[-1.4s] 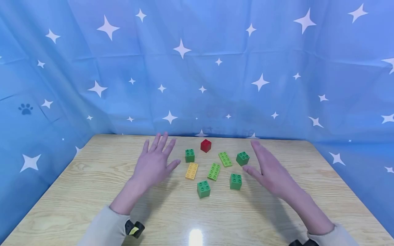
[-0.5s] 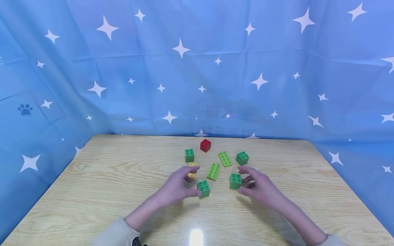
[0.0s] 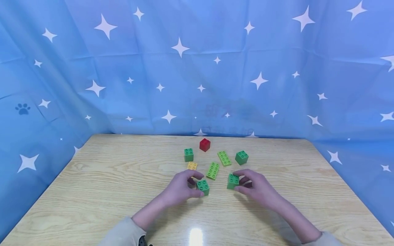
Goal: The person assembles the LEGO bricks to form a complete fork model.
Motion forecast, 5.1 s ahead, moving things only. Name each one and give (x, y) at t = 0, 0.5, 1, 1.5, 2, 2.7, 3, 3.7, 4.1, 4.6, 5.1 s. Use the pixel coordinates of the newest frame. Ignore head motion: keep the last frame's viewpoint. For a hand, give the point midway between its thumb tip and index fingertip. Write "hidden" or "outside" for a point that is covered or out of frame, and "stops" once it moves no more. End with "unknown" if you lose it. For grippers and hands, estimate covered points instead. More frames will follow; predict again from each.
green square brick: (233, 182) (227, 189) (218, 193) (209, 197) (208, 197) stops
left hand: (209, 187) (206, 187) (201, 184) (203, 182) (207, 185) (210, 184) (210, 185) (211, 185) (213, 185) (211, 185) (208, 188)
right hand: (239, 182) (233, 188) (223, 192) (215, 196) (214, 195) (212, 193) (212, 193) (212, 194) (213, 195) (213, 195) (215, 191)

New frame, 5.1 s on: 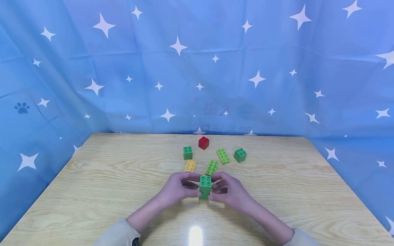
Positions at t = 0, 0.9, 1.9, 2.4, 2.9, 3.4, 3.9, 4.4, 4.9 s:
green square brick: (205, 183) (173, 174) (144, 166) stops
green square brick: (204, 195) (174, 185) (146, 177) stops
left hand: (207, 185) (177, 177) (147, 168) (146, 167) (138, 155) (174, 165) (205, 173) (216, 169) (217, 167)
right hand: (213, 188) (182, 177) (154, 168) (153, 167) (170, 164) (207, 157) (232, 157) (229, 157) (229, 156)

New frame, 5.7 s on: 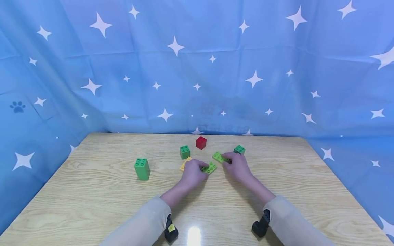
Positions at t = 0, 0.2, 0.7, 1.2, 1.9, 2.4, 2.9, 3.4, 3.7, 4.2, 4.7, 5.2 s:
lime green flat plate: (209, 169) (208, 171) (207, 174) (208, 177) (208, 183) stops
lime green flat plate: (220, 159) (221, 161) (226, 171) (226, 177) (225, 182) stops
left hand: (213, 171) (211, 173) (209, 176) (208, 179) (208, 183) stops
right hand: (228, 159) (229, 162) (234, 171) (234, 178) (233, 182) (233, 183) (232, 183) (233, 182) (232, 183) (230, 180) (247, 149) (244, 146)

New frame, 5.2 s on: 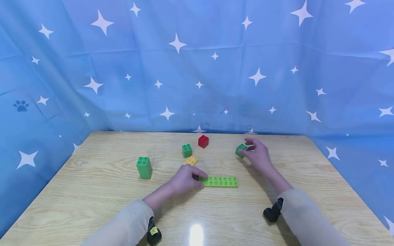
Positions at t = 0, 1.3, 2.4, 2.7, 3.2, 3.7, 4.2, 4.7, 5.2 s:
green square brick: (241, 150) (239, 172) (235, 179) stops
right hand: (247, 145) (244, 168) (240, 177) (240, 177) (240, 177) (237, 177) (237, 177) (237, 177) (233, 177)

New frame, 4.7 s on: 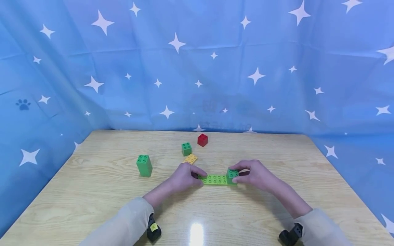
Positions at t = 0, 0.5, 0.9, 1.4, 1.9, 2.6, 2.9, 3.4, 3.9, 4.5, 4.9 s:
red square brick: (203, 140) (203, 140) (203, 140) (203, 140) (203, 140) (206, 147) (208, 150) (211, 151) (218, 163) (220, 174) (220, 175)
right hand: (235, 175) (232, 175) (228, 154) (218, 139) (209, 137) (211, 146) (213, 149) (216, 151) (224, 163) (227, 174) (226, 176)

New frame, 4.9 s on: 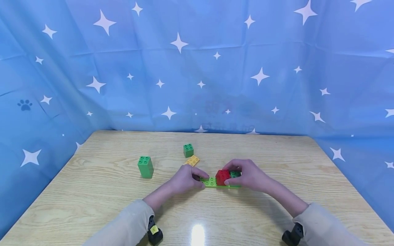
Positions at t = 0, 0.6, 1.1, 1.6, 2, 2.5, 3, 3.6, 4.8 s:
left hand: (212, 183) (212, 182) (212, 182) (212, 182) (212, 182) (211, 182) (197, 155) (194, 148) (191, 148)

